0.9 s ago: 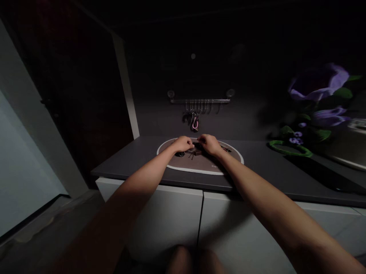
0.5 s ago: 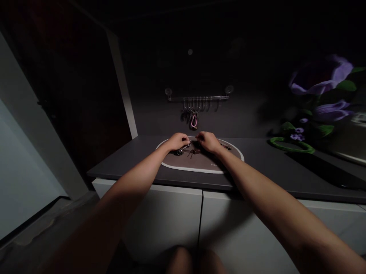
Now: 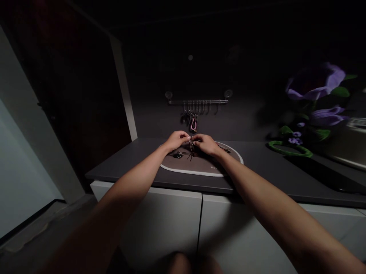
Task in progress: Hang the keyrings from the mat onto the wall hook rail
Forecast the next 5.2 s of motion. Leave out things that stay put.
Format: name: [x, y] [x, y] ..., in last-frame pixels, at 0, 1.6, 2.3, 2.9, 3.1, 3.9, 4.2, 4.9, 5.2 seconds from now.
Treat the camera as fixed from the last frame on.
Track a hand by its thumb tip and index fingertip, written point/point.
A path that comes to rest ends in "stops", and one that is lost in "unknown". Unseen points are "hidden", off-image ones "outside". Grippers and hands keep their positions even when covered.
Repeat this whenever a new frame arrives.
small keyring with silver keys: [191, 143] [196, 133] [200, 114] [198, 114] [198, 114] [199, 116] stops
right hand: [195, 142]/[191, 140] [200, 131]/[201, 132] [205, 111]/[205, 112] unknown

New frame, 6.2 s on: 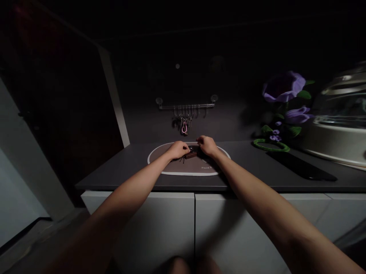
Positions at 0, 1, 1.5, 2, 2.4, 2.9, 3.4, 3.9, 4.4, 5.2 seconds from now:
keyring with brown leather strap: [190, 154] [186, 143] [186, 139] [187, 142] [189, 141] [196, 125] [194, 123] [194, 123] [193, 124] [191, 126]
left hand: [189, 150]/[190, 152] [184, 135]/[184, 137] [182, 130]/[182, 132] [185, 132]/[185, 134] [185, 132]/[186, 133] [182, 134]/[181, 136] [181, 134]/[181, 136] [181, 133]/[181, 135] [180, 133]/[180, 136] [177, 140]/[178, 140]
right hand: [199, 143]/[196, 141] [194, 142]/[191, 140] [192, 134]/[188, 132] [188, 137]/[187, 136] [189, 134]/[189, 135] [196, 116]/[198, 118] [194, 112]/[194, 114] [193, 114]/[193, 115] [194, 116]/[195, 118] [188, 132]/[188, 127]

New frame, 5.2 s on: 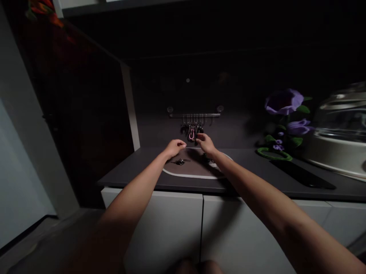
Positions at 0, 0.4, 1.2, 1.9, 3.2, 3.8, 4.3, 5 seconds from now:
keyring with black-headed keys: [180, 162] [180, 162] [180, 161] [183, 158] [196, 148] [206, 134] [205, 132] [203, 129]
left hand: [186, 146]/[187, 146] [179, 157]/[183, 156] [180, 157]/[181, 157] [181, 150]/[180, 151] [195, 146]/[194, 145] [198, 143]/[200, 145] [198, 146]/[198, 148] [197, 146]/[199, 148]
right hand: [196, 139]/[196, 134] [191, 155]/[188, 150] [189, 157]/[187, 155] [186, 155]/[184, 153] [198, 139]/[198, 140] [207, 127]/[207, 129] unknown

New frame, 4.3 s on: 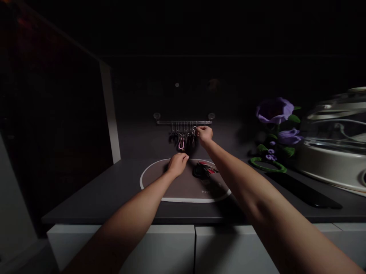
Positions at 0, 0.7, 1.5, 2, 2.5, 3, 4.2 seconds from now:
large key bunch with black and green fob: [200, 171] [200, 171] [200, 171] [200, 171] [200, 171] [202, 170] [191, 155]
left hand: [188, 157]/[189, 159] [187, 158]/[189, 159] [190, 159]/[192, 161] [196, 160]/[196, 158] [205, 172]/[197, 174] [197, 174]/[196, 172] [187, 151]/[186, 148]

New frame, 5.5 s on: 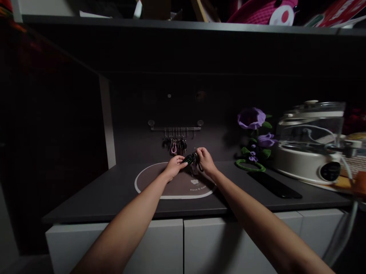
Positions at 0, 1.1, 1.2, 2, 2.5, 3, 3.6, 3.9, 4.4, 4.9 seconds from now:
large key bunch with black and green fob: [192, 160] [189, 143] [189, 143] [188, 144] stops
keyring with red tag: [194, 171] [194, 171] [194, 171] [194, 171] [194, 171] [194, 171] [192, 172] [193, 172] [193, 168] [196, 160]
left hand: [188, 163]/[185, 160] [181, 158]/[183, 162] [181, 158]/[183, 162] [181, 159]/[182, 163] [182, 161]/[184, 163] [183, 164]/[185, 165] stops
right hand: [198, 149]/[197, 152] [192, 133]/[190, 136] [191, 133]/[190, 136] [190, 137]/[189, 138] [193, 144]/[193, 141] [193, 165]/[193, 166] [190, 168]/[192, 171] [190, 167]/[192, 169] [192, 161]/[193, 162] [197, 155]/[197, 156]

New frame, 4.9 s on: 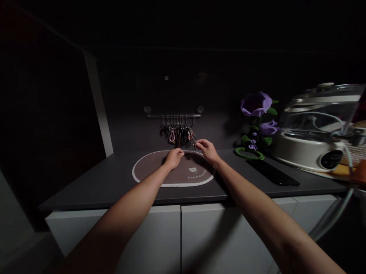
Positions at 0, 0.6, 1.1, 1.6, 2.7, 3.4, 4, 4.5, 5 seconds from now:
keyring with pink carabiner: [172, 136] [172, 136] [172, 136] [172, 136] [172, 136] [172, 136] [172, 136] [174, 136] [177, 121]
dark bunch of keys: [165, 131] [165, 131] [165, 131] [165, 131] [165, 131] [165, 131] [165, 131] [169, 128] [171, 115]
small keyring with silver keys: [176, 132] [176, 132] [176, 132] [176, 132] [176, 132] [176, 132] [176, 132] [177, 129] [180, 115]
keyring with brown leather strap: [178, 138] [178, 138] [178, 138] [178, 138] [178, 138] [178, 138] [178, 138] [180, 135] [182, 120]
keyring with black-headed keys: [182, 134] [182, 134] [182, 134] [182, 134] [182, 134] [182, 134] [182, 134] [182, 131] [184, 117]
large key bunch with black and green fob: [188, 134] [188, 134] [188, 134] [188, 134] [188, 134] [188, 134] [188, 134] [185, 133] [186, 119]
keyring with red tag: [195, 148] [198, 129] [196, 130] [194, 131] [193, 131] [193, 131] [193, 131] [189, 128] [189, 117]
left hand: [183, 154]/[184, 155] [182, 153]/[184, 155] [182, 152]/[183, 155] [182, 152]/[183, 154] [168, 173]/[160, 144] [167, 136]/[158, 129] [168, 122]/[170, 125] [166, 123]/[170, 124] [169, 112]/[176, 109]
right hand: [196, 143]/[196, 144] [198, 123]/[198, 126] unknown

